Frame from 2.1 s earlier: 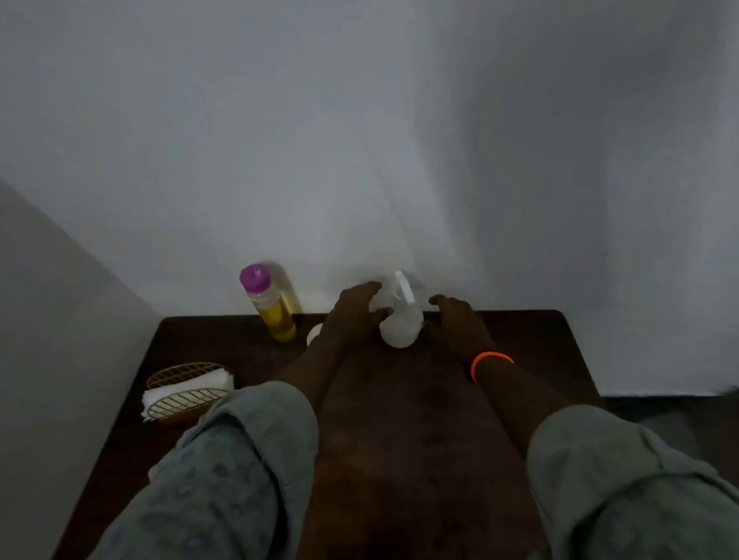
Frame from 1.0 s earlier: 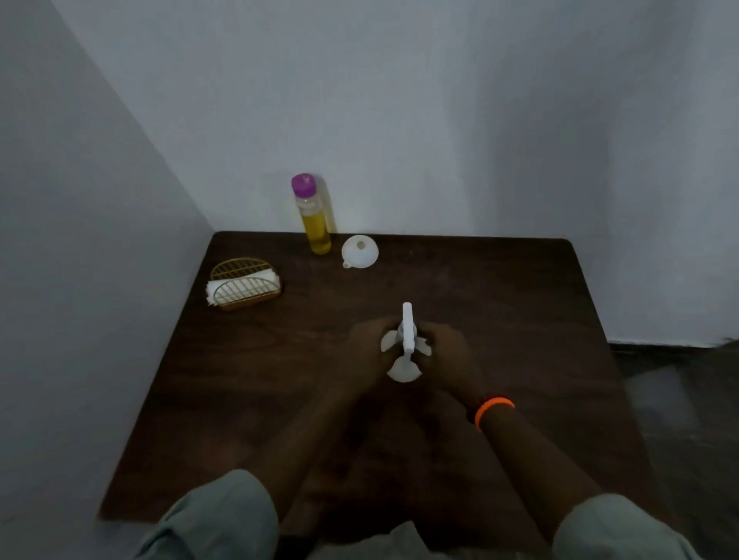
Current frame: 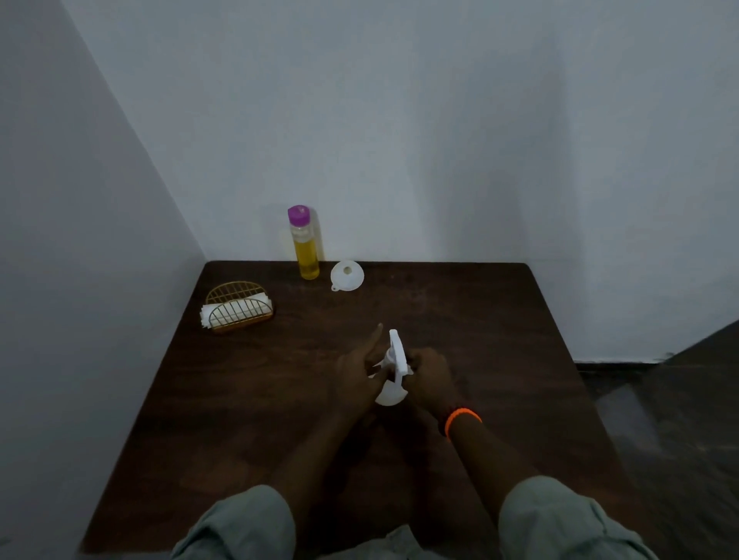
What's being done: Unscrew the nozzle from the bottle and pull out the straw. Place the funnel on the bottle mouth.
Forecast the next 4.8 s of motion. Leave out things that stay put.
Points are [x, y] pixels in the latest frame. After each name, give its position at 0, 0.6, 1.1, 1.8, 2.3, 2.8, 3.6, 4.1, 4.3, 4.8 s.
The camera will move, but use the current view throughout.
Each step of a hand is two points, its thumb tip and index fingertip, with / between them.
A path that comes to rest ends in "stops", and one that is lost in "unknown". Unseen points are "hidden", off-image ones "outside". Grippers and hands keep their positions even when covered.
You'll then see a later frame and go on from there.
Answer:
translucent white spray bottle body: [391, 388] [388, 383] [388, 382] [392, 385] [390, 383] [384, 373] stops
white trigger spray nozzle with straw: [397, 353] [397, 349] [396, 347] [399, 349] [409, 348] [422, 452] [311, 424] [258, 411] [240, 406] [252, 424]
left hand: [370, 336]/[355, 324] [388, 361]/[375, 332] [388, 364]/[375, 331] [393, 361]/[392, 340] [398, 355]/[398, 341] [424, 445]/[438, 425] unknown
right hand: [397, 369]/[395, 366] [395, 366]/[394, 360] [395, 366]/[395, 362] [400, 366]/[397, 366] [403, 366]/[406, 357] [382, 364]/[392, 359] stops

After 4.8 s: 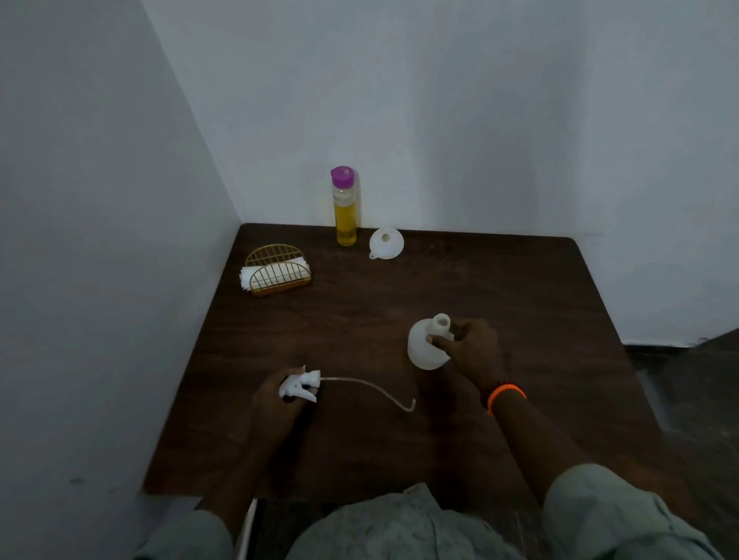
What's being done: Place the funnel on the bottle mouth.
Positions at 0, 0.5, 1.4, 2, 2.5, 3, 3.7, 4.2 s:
white trigger spray nozzle with straw: [300, 386] [316, 392] [323, 378] stops
small white funnel: [386, 244] [386, 244] [386, 244] [386, 244] [408, 241] [441, 282] [445, 309] [442, 307]
left hand: [305, 400]/[300, 380] [341, 402]/[313, 392] [327, 365]/[321, 364] [376, 252]/[374, 240] [390, 236]/[389, 227] [416, 272]/[422, 268] [424, 300]/[427, 294] [419, 294]/[421, 296]
right hand: [427, 338]/[437, 329] [428, 339]/[438, 335] [476, 322]/[481, 307] [409, 256]/[410, 232] [430, 226]/[426, 233] [468, 267]/[466, 276] [471, 299]/[466, 304] [479, 276]/[484, 307]

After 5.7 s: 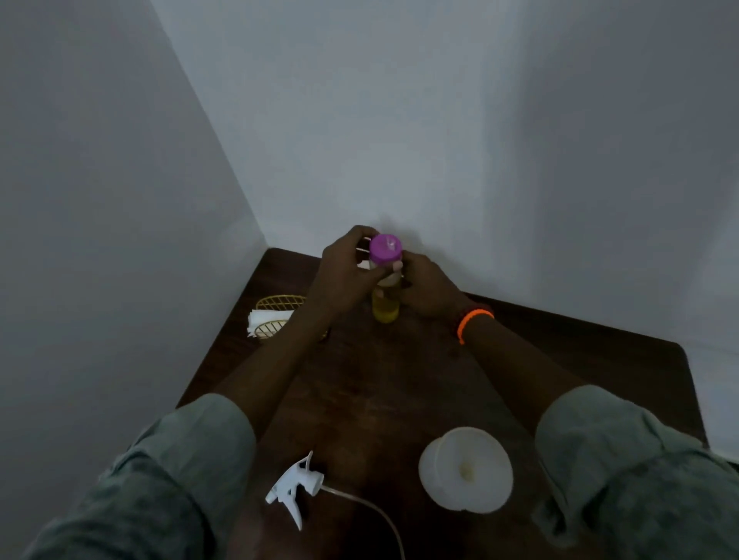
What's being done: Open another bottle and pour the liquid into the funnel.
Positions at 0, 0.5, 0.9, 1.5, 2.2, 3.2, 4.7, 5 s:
tall clear bottle: [386, 292] [402, 326] [422, 340] [424, 363] [414, 379] [424, 367] [440, 355] [452, 358]
purple bottle cap: [386, 248] [406, 272] [433, 291] [429, 326] [434, 340] [434, 335] [363, 399] [370, 416]
left hand: [401, 269]/[381, 241] [420, 290]/[404, 243] [423, 320]/[397, 275] [423, 351]/[393, 285] [432, 360]/[407, 297] [424, 363]/[400, 295] [372, 418]/[361, 383] [375, 429]/[364, 399]
right hand: [381, 288]/[380, 261] [390, 325]/[397, 287] [406, 341]/[419, 302] [403, 373]/[421, 326] [399, 382]/[412, 340] [407, 379]/[421, 333] [424, 375]/[438, 337] [437, 378]/[449, 346]

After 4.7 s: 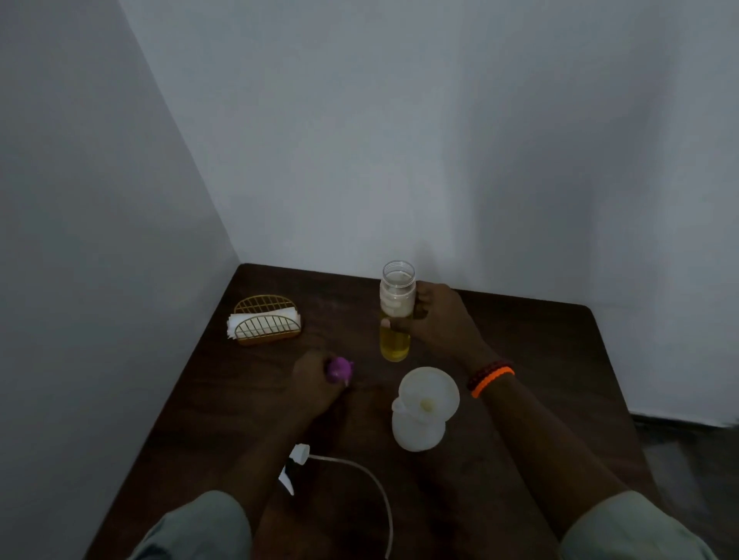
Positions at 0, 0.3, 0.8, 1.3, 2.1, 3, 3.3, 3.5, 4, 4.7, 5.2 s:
tall clear bottle: [396, 313] [406, 315] [462, 314] [490, 360] [486, 368] [497, 360] [496, 358] [497, 358] [500, 356] [503, 352] [506, 349]
purple bottle cap: [338, 369] [346, 388] [345, 390] stops
left hand: [348, 384]/[336, 357] [352, 397]/[340, 375] [377, 368]/[377, 384] [406, 384]/[413, 389] stops
right hand: [383, 322]/[392, 295] [394, 325]/[401, 302] [448, 325]/[461, 294] [474, 377]/[484, 340] [482, 383]/[476, 334] [493, 384]/[476, 332] [492, 382]/[473, 333] [492, 380]/[473, 331] [496, 382]/[476, 331] [503, 377]/[480, 327] [504, 371]/[479, 325]

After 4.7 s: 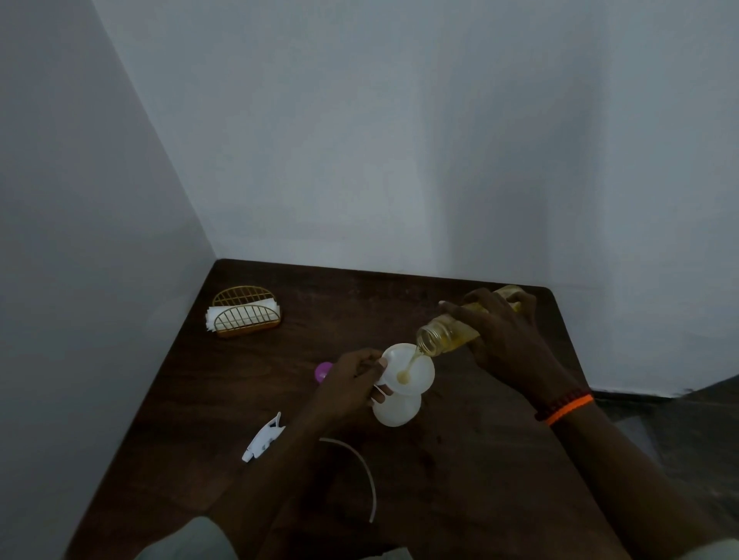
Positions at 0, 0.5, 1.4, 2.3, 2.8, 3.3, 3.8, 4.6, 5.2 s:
tall clear bottle: [469, 323] [471, 319] [474, 318] [475, 317] [476, 316] [477, 314] [478, 313] stops
right hand: [469, 346]/[447, 301] [471, 341]/[447, 299] [474, 338]/[451, 296] [477, 335]/[454, 296] [478, 336]/[454, 296] [482, 334]/[455, 296] [481, 333]/[456, 294] [480, 332]/[455, 294] [476, 327]/[455, 292]

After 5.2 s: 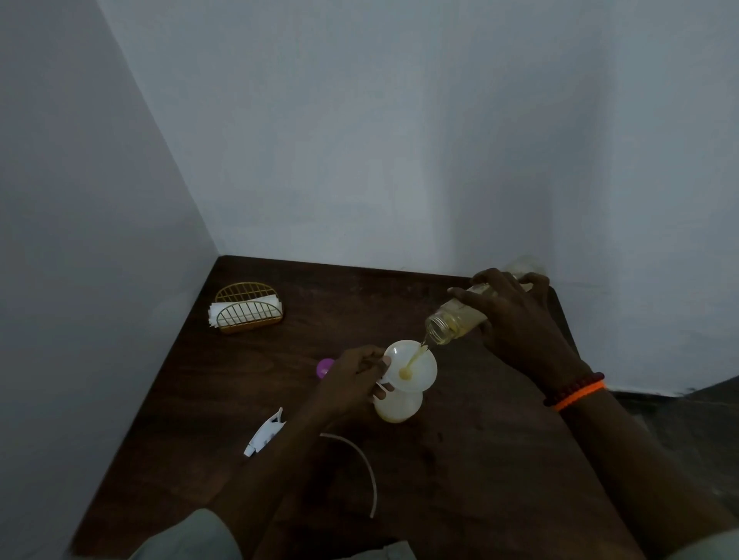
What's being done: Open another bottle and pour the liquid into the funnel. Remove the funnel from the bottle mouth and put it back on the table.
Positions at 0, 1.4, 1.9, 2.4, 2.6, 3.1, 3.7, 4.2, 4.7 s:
tall clear bottle: [480, 305] [453, 348] [455, 341] [454, 340] [457, 341] [460, 338] [463, 333] [467, 331] [463, 313]
purple bottle cap: [326, 368] [335, 369] [352, 337] [462, 300] [467, 303] [478, 294] [482, 281] [485, 281] [467, 266]
left hand: [388, 356]/[395, 361] [345, 377]/[334, 361] [360, 350]/[350, 333] [459, 317]/[460, 280] [463, 319]/[466, 284] [498, 316]/[493, 278] [495, 302]/[486, 257] [503, 298]/[490, 253] [480, 279]/[452, 253]
right hand: [478, 324]/[457, 289] [443, 364]/[450, 331] [446, 356]/[452, 325] [443, 350]/[450, 320] [444, 348]/[452, 320] [446, 335]/[455, 314] [453, 324]/[459, 301] [453, 322]/[460, 298] [445, 308]/[454, 283]

